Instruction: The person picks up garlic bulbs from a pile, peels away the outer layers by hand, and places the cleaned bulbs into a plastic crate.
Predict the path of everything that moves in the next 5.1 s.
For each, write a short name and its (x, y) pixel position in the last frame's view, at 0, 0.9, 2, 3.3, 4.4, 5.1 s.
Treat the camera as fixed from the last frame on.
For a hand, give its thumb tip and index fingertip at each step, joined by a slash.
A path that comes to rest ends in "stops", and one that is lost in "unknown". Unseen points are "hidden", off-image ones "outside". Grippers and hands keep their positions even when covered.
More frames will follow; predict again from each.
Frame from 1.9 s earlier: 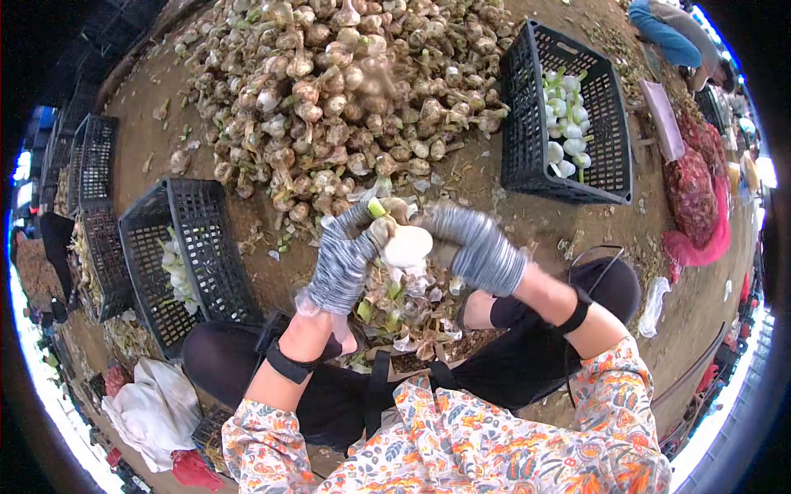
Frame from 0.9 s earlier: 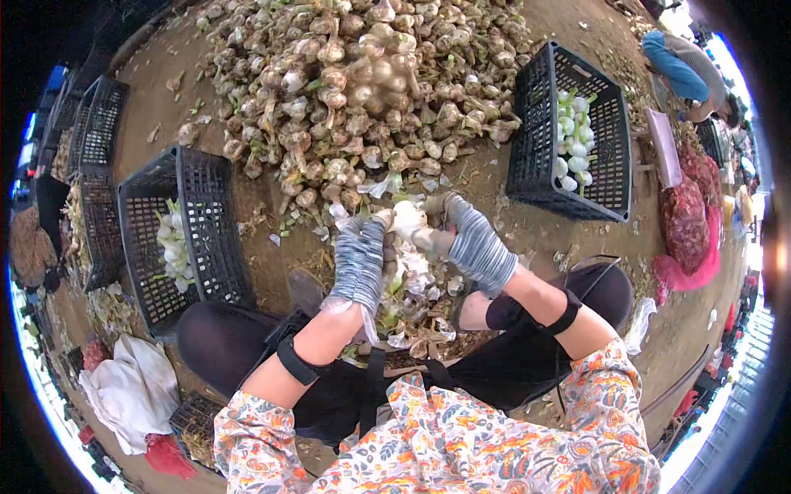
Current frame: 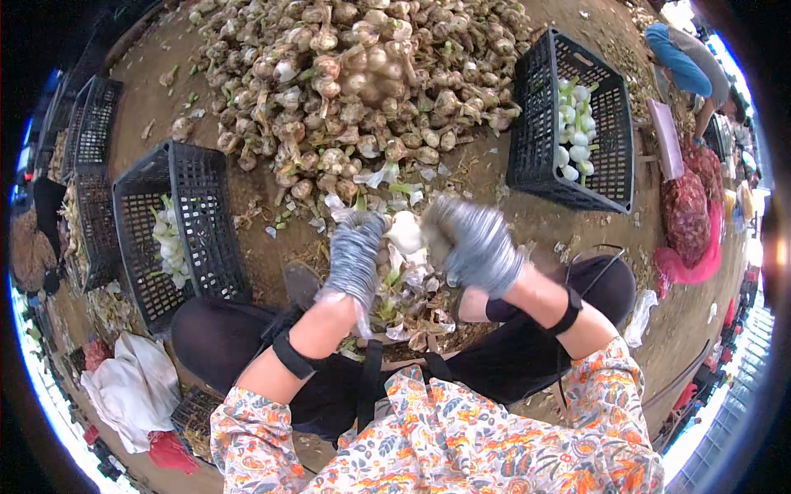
garlic bulb: (405, 231) (254, 207) hidden hidden hidden hidden
garlic bulb: hidden hidden (405, 198) (408, 209) (423, 234) (404, 188)
left hand: (385, 215)/(382, 222) (230, 208)/(235, 201) (417, 236)/(383, 175) (399, 204)/(401, 184) (404, 229)/(414, 208) (376, 196)/(394, 189)
right hand: (434, 229)/(438, 214) (445, 229)/(446, 219) (438, 189)/(429, 169) (426, 222)/(429, 198) (467, 180)/(452, 176) (449, 191)/(448, 187)

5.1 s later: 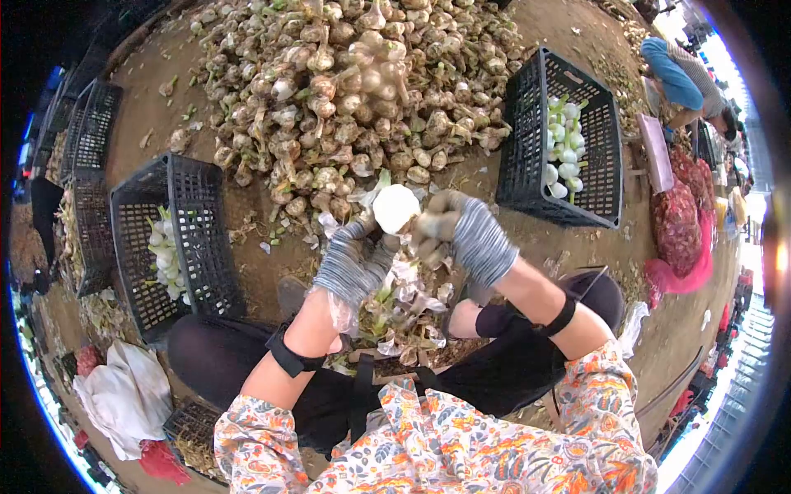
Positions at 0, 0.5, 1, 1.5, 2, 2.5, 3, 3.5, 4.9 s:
garlic bulb: (395, 209) (402, 222) (445, 219) (583, 119) stops
left hand: (368, 217)/(385, 210) (376, 225)/(392, 223) (403, 241)/(409, 242) (398, 224)/(403, 212) (392, 225)/(393, 211) (374, 235)/(369, 224) (378, 214)/(370, 189) (357, 208)/(356, 195) (395, 255)/(387, 240)
right hand: (437, 214)/(437, 209) (438, 220)/(430, 209) (463, 202)/(447, 204) (474, 174)/(463, 216) (412, 214)/(412, 247) (396, 215)/(396, 238) (405, 180)/(422, 216) (449, 221)/(444, 230) (495, 198)/(487, 206)

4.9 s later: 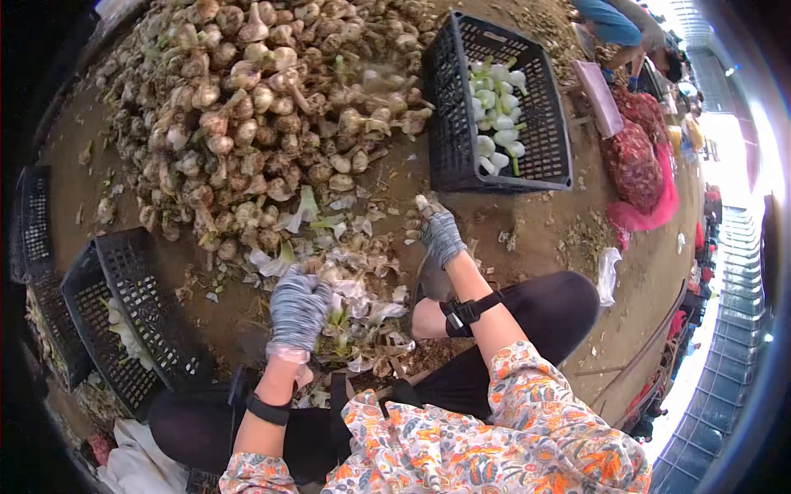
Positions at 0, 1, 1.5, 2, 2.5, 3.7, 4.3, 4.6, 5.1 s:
garlic bulb: hidden (319, 228) (331, 246) (326, 249) (320, 262) (306, 244) (413, 194) (515, 145) (515, 145)
left hand: (326, 290)/(314, 275) (304, 269)/(263, 217) (304, 311)/(281, 240) (307, 288)/(282, 236) (281, 251)/(298, 260) (254, 275)/(276, 250) (321, 277)/(326, 258) (309, 273)/(320, 259) (280, 252)/(262, 231)
right hand: (425, 194)/(418, 203) (330, 230)/(316, 221) (341, 272)/(338, 254) (332, 277)/(335, 263) (330, 321)/(317, 302) (358, 309)/(345, 305) (426, 186)/(401, 190) (376, 143)/(370, 145) (317, 169)/(316, 161)

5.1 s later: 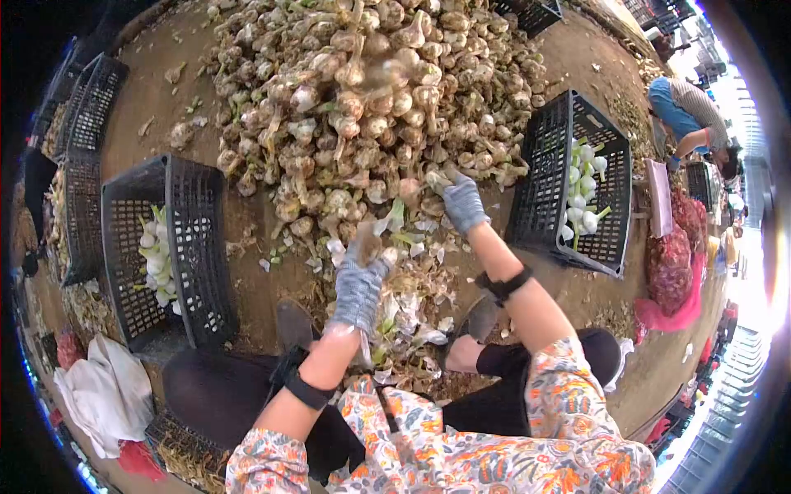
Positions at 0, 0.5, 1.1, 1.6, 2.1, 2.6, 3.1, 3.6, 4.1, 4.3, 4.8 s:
garlic bulb: (436, 182) (447, 276) (426, 283) (422, 279) (437, 284) (411, 280) (396, 262) (409, 279) (385, 277) (312, 268) hidden
left hand: (392, 252)/(375, 226) (458, 306)/(441, 250) (398, 260)/(415, 255) (432, 282)/(415, 258) (449, 289)/(426, 256) (392, 264)/(407, 257) (372, 249)/(376, 249) (397, 269)/(392, 269) (363, 260)/(384, 256) (296, 256)/(313, 249) (206, 236)/(226, 225)
right hand: (432, 188)/(431, 181) (469, 267)/(467, 259) (452, 296)/(454, 278) (436, 305)/(438, 282) (458, 297)/(449, 278) (451, 294)/(444, 296) (460, 306)/(455, 278) (448, 274)/(446, 263) (433, 298)/(433, 291) (440, 291)/(442, 283) (440, 185)/(453, 194)

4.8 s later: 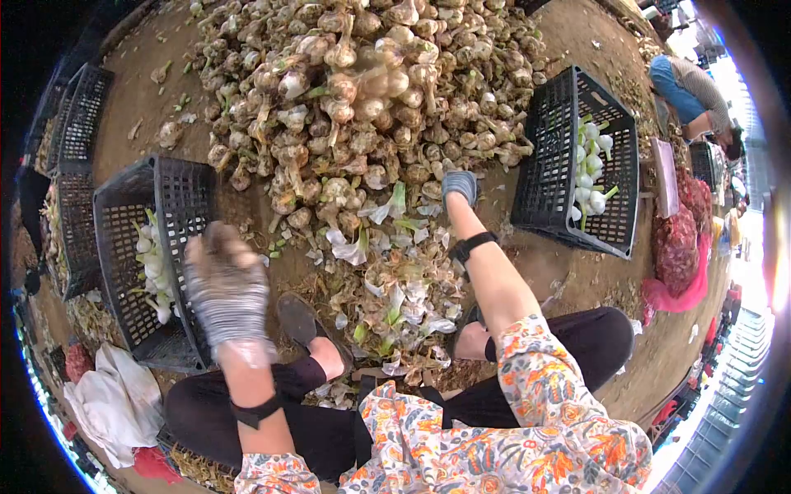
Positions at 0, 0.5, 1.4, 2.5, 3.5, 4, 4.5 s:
garlic bulb: hidden (429, 186) (441, 287) (416, 297) (445, 285) (444, 280) (414, 265)
left hand: (192, 241)/(213, 227) (348, 246)/(341, 229) (453, 314)/(438, 258) (412, 251)/(430, 280) (440, 282)/(431, 254) (438, 287)/(430, 260) (393, 277)/(405, 249)
right hand: (442, 167)/(456, 176) (449, 173)/(454, 174) (470, 284)/(466, 261) (440, 318)/(440, 303) (464, 291)/(455, 274) (488, 287)/(478, 266) (472, 337)/(456, 311)

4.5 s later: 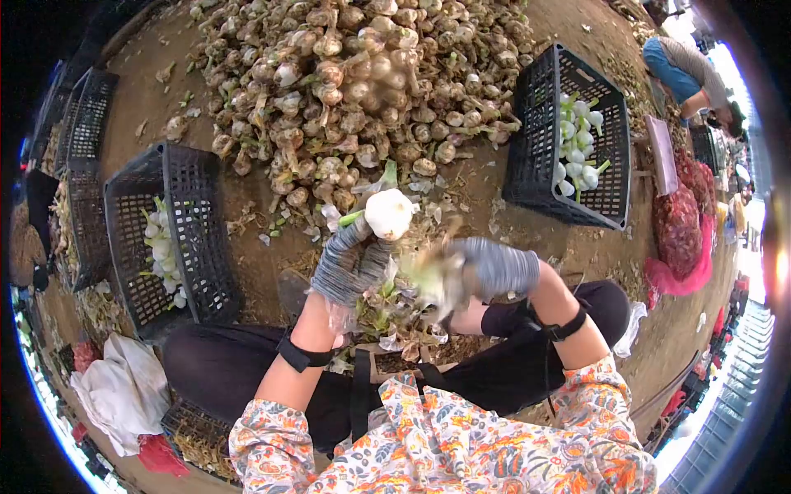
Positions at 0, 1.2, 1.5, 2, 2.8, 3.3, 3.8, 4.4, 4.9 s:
garlic bulb: (388, 214) (410, 222) (415, 228) (412, 222) hidden hidden hidden hidden hidden
garlic bulb: (424, 167) (424, 167) (424, 167) (424, 167) (421, 168) (414, 227) (441, 251) (433, 241) (416, 249)
left hand: (366, 222)/(381, 202) (395, 216)/(389, 220) (402, 224)/(392, 219) (399, 220)/(391, 212) (245, 190)/(260, 184) (434, 249)/(409, 199) (470, 291)/(443, 216) (453, 277)/(434, 213) (390, 207)/(431, 239)
right hand: (449, 287)/(433, 261) (430, 238)/(436, 218) (460, 211)/(463, 201) (452, 224)/(450, 200) (423, 175)/(429, 158) (444, 235)/(444, 202) (471, 241)/(461, 227) (457, 235)/(455, 215) (452, 265)/(447, 241)

